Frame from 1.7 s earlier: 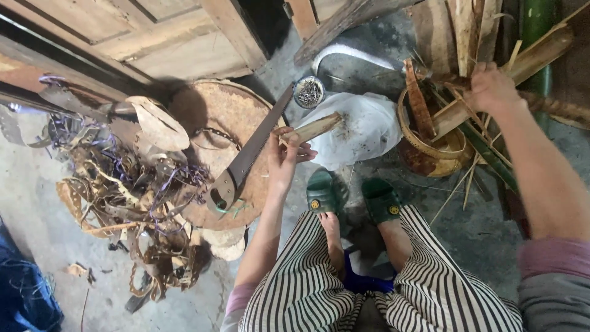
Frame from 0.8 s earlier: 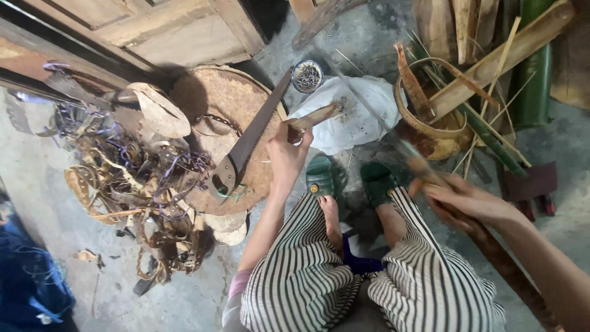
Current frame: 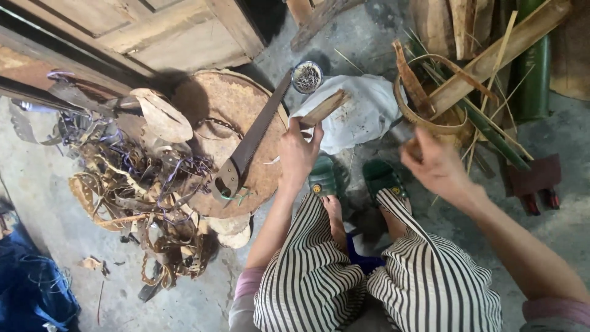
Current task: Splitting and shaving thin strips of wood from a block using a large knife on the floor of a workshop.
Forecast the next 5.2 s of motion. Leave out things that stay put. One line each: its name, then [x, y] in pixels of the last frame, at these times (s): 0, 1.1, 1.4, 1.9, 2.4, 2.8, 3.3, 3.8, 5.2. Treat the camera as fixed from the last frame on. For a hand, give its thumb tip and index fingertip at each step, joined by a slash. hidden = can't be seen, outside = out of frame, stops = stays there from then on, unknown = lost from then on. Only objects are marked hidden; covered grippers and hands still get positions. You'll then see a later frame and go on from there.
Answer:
long-handled hooked knife: [402, 135] [385, 147] [392, 142] [390, 138] [387, 132] [379, 145] [373, 144] [377, 141] [377, 141]
short wood block: [321, 111] [332, 102] [333, 103] [329, 104] [333, 108] [328, 106] [324, 111] [320, 120] [322, 101]
left hand: [320, 124]/[307, 123] [333, 116]/[315, 120] [335, 117]/[317, 120] [332, 120]/[312, 124] [328, 132]/[312, 134] [332, 120]/[315, 122] [328, 127]/[310, 131] [322, 143]/[304, 141] [328, 119]/[308, 121]
right hand: [394, 157]/[407, 149] [395, 166]/[404, 153] [400, 163]/[411, 157] [395, 164]/[404, 150] [392, 157]/[406, 145] [384, 164]/[395, 161] [379, 163]/[390, 156] [381, 162]/[395, 161] [380, 163]/[397, 154]

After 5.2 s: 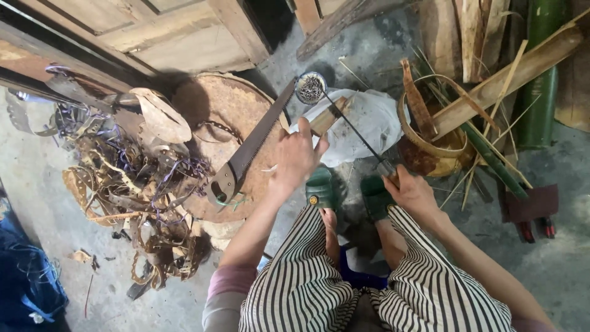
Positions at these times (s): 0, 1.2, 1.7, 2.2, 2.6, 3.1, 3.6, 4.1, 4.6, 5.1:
long-handled hooked knife: [378, 158] [392, 155] [390, 156] [382, 168] [380, 159] [380, 160] [378, 159] [395, 147] [407, 137] [401, 141]
short wood block: [325, 119] [327, 102] [334, 100] [325, 105] [321, 101] [324, 99] [326, 99] [329, 100] [327, 103] [329, 105]
left hand: [330, 138]/[310, 137] [340, 104]/[312, 110] [335, 112]/[309, 117] [342, 109]/[314, 115] [331, 102]/[308, 106] [329, 100]/[312, 104] [330, 102]/[312, 105] [327, 104]/[309, 105] [325, 108]/[308, 108] [326, 116]/[310, 111]
right hand: [380, 181]/[397, 172] [387, 182]/[396, 181] [394, 180]/[404, 181] [388, 194]/[397, 200] [383, 182]/[395, 188] [384, 183]/[391, 189] [382, 182]/[391, 189] [397, 169]/[403, 174] [404, 165]/[415, 178] [392, 170]/[398, 170]

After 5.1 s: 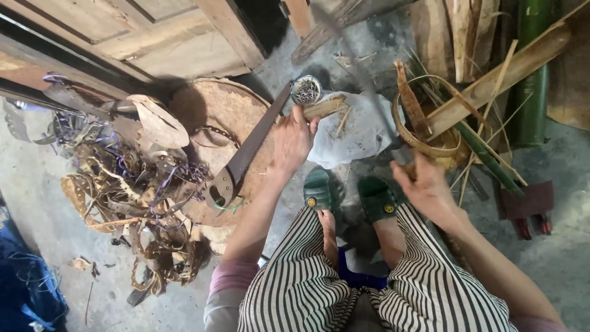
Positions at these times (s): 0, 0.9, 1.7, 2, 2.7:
long-handled hooked knife: [395, 142] [378, 156] [372, 160] [373, 162] [368, 159]
short wood block: [323, 109] [331, 115] [323, 115] [321, 119] [321, 127]
left hand: [320, 120]/[304, 115] [328, 125]/[322, 112] [322, 124]/[314, 106] [310, 126]/[303, 118] [311, 141]/[307, 137]
right hand: [387, 172]/[393, 171] [379, 180]/[391, 176] [377, 183]/[385, 188] [374, 183]/[389, 186] [372, 180]/[386, 179]

